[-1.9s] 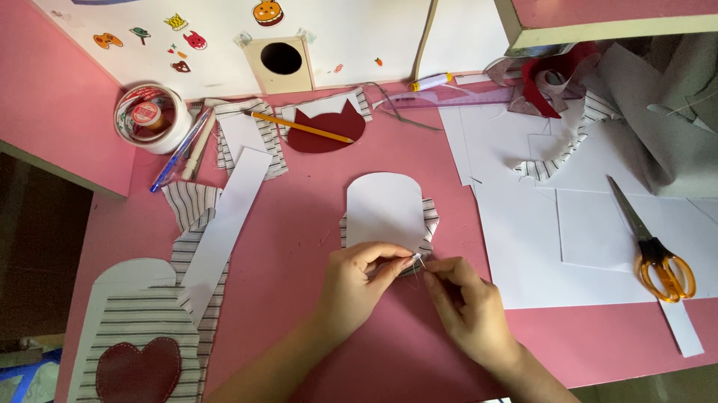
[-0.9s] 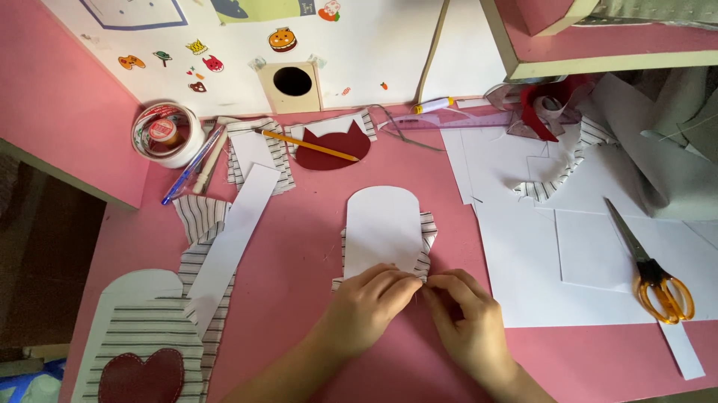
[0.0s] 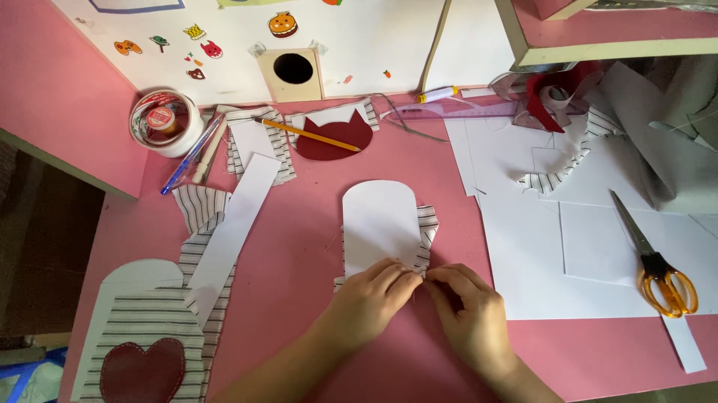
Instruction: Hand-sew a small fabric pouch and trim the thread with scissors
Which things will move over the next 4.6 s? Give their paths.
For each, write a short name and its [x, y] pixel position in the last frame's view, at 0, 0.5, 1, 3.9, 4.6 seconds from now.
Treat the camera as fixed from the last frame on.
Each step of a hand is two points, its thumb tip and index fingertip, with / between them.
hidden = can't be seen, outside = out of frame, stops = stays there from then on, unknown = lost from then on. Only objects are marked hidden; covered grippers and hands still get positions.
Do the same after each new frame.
striped fabric pouch piece with white template: [383, 228] [382, 229] [437, 236] [410, 244] [386, 240]
left hand: [404, 279]/[416, 277] [401, 270]/[416, 274] [419, 257]/[432, 258] [384, 219]/[385, 224] [362, 127]/[412, 148]
right hand: [430, 285]/[427, 278] [428, 286]/[428, 280] [446, 262]/[443, 264] outside [462, 162]/[589, 153]

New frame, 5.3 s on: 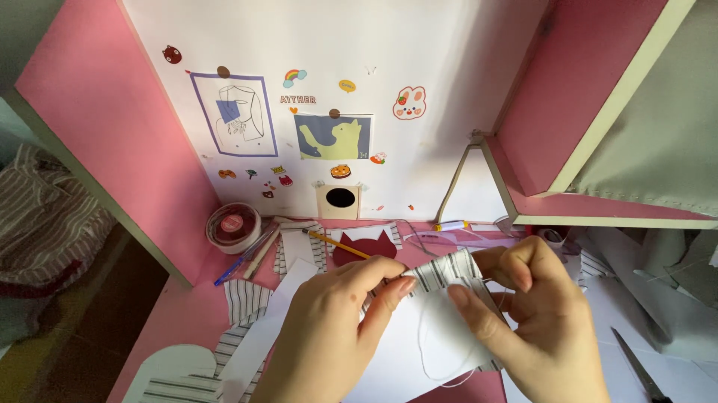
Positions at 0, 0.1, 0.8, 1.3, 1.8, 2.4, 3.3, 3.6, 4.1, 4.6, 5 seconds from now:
striped fabric pouch piece with white template: [426, 330] [426, 331] [469, 299] [447, 293] [424, 307] [396, 325] [413, 347] [421, 348] [422, 343] [425, 339] [413, 332]
sewing needle with white thread: hidden hidden [678, 250] hidden hidden hidden [492, 308] [488, 304] [497, 303] hidden hidden
left hand: [407, 285]/[397, 289] [408, 287]/[400, 289] [425, 340]/[445, 295] [397, 318]/[399, 309] [369, 327]/[373, 320] [288, 303]/[269, 233] [406, 300]/[408, 294] [428, 291]/[429, 283] [434, 280]/[427, 280] [429, 273]/[427, 268] [422, 267]/[423, 273]
right hand: [460, 294]/[516, 296] [461, 285]/[517, 293] [569, 240]/[642, 279] [554, 256]/[631, 276] [541, 260]/[597, 275] [483, 287]/[562, 305] [454, 316]/[526, 319] [446, 308]/[518, 320] [454, 305]/[525, 322] [458, 296]/[522, 316] [462, 292]/[518, 303]

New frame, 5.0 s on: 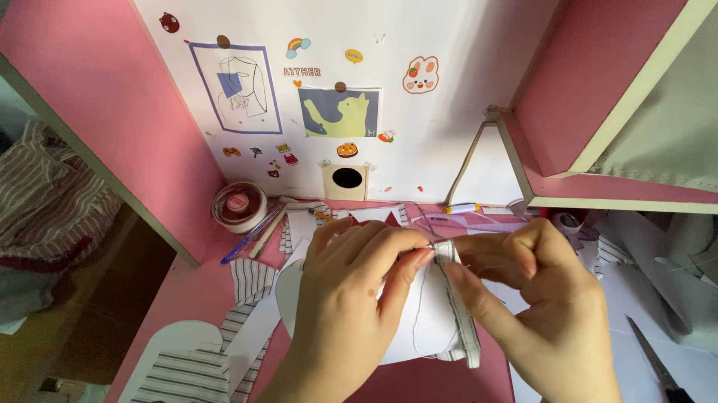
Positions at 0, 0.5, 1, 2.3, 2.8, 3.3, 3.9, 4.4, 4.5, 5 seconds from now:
striped fabric pouch piece with white template: [409, 313] [418, 331] [390, 335] [414, 340] [407, 338] [395, 332] [387, 345] [389, 350] stops
orange-handled scissors: [664, 375] [664, 375] hidden outside outside [695, 400] [427, 343] [426, 347] [427, 349] [428, 353]
left hand: [420, 245]/[421, 252] [433, 268]/[430, 278] [393, 260]/[397, 261] [394, 297]/[391, 294] [376, 305]/[375, 304] [375, 305]/[374, 304] [375, 307]/[375, 310] [381, 310]/[382, 315] stops
right hand: [464, 274]/[523, 286] [469, 286]/[552, 298] [528, 301]/[492, 317] outside unknown

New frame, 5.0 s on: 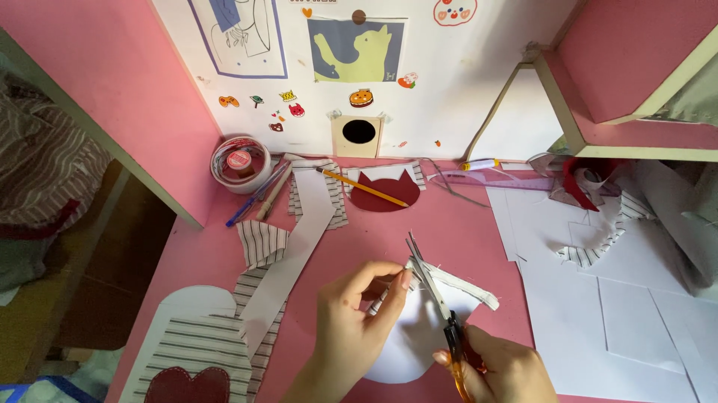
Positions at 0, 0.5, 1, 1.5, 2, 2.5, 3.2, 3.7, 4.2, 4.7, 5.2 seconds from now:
striped fabric pouch piece with white template: [413, 321] [416, 322] [425, 306] [416, 292] [409, 287] [406, 298] [390, 374] [396, 351] [395, 348] [392, 346] [394, 342]
orange-handled scissors: [448, 318] [450, 321] [576, 296] [688, 327] [658, 322] stops
sewing needle with white thread: [452, 321] [452, 321] [452, 321] [452, 321] [452, 321] [473, 351] [510, 308] [439, 305] [457, 289] [476, 272] [455, 281]
left hand: [407, 280]/[407, 284] [411, 280]/[412, 285] [408, 279]/[411, 280] [391, 266]/[394, 262] [382, 261]/[381, 259] [387, 264]/[388, 262] [423, 317]/[422, 322] [424, 304]/[425, 302] [424, 298]/[419, 303] [418, 293]/[414, 299] [418, 290]/[416, 294]
right hand: [442, 357]/[472, 365] [439, 357]/[469, 369] [584, 312]/[559, 328] [669, 347]/[683, 362] [472, 338]/[467, 328] [502, 360]/[482, 353] [505, 303]/[505, 305] [432, 316]/[462, 309] [444, 302]/[463, 295] [476, 281]/[469, 280] [462, 301]/[452, 283]

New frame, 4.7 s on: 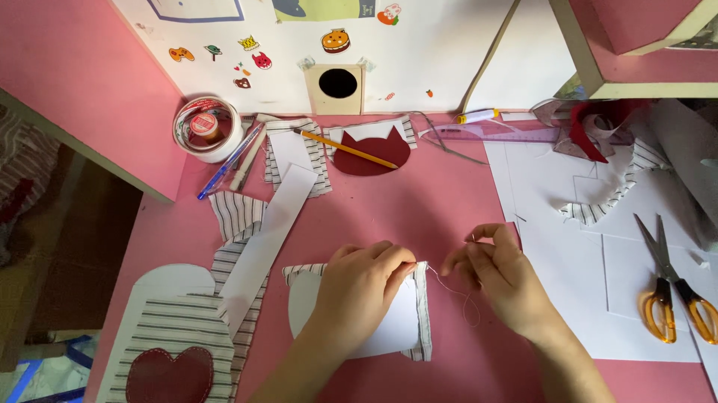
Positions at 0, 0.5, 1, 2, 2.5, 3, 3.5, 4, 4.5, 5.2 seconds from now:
striped fabric pouch piece with white template: [381, 319] [384, 315] [387, 313] [387, 311] [389, 308] [392, 308] [393, 307] [391, 307] [358, 272] [391, 329]
sewing needle with white thread: [472, 238] [448, 250] [433, 264] [433, 264] [430, 262] [430, 262] [428, 259] [427, 260] [412, 273] [445, 280]
left hand: [409, 261]/[405, 268] [409, 258]/[406, 263] [411, 256]/[413, 259] [412, 256]/[413, 260] [413, 256]/[410, 261] [414, 251]/[410, 268] [415, 251]/[411, 269] [415, 253]/[410, 264] [361, 218]/[357, 218] [431, 282]/[429, 284]
right hand: [473, 246]/[465, 245] [456, 268]/[446, 249] [437, 281]/[437, 288] [439, 277]/[439, 284] [437, 275]/[437, 281] [434, 278]/[435, 283] [433, 274]/[433, 274] [432, 273]/[428, 273] [426, 288]/[415, 278] [440, 274]/[446, 289]

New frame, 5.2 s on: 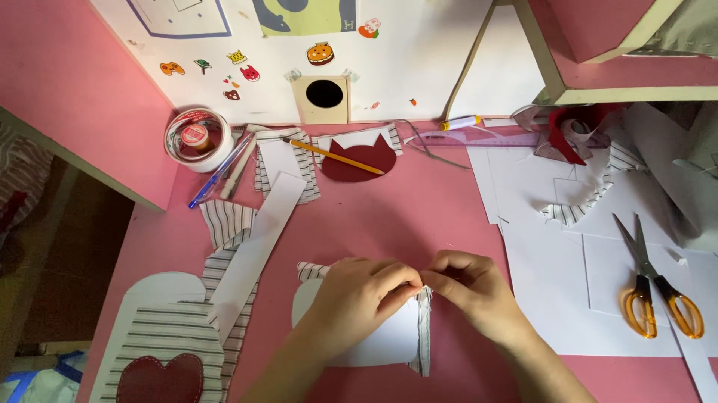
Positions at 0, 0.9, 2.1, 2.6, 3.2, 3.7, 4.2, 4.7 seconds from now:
striped fabric pouch piece with white template: [376, 330] [378, 343] [368, 342] [371, 325] [371, 319] [379, 317] [381, 313] [373, 303]
sewing needle with white thread: [424, 280] [440, 263] hidden [413, 272] hidden hidden hidden [455, 257]
left hand: [413, 283]/[410, 285] [422, 296]/[415, 299] [404, 285]/[401, 283] [404, 274]/[402, 268] [394, 264]/[387, 269] [397, 258]/[394, 262] [399, 261]/[395, 265] [393, 255]/[389, 263]
right hand: [423, 276]/[429, 290] [447, 250]/[444, 256] [527, 229]/[533, 246] [417, 278]/[429, 272] [412, 275]/[440, 273] [419, 270]/[455, 269] [417, 264]/[458, 272] [459, 240]/[453, 254]

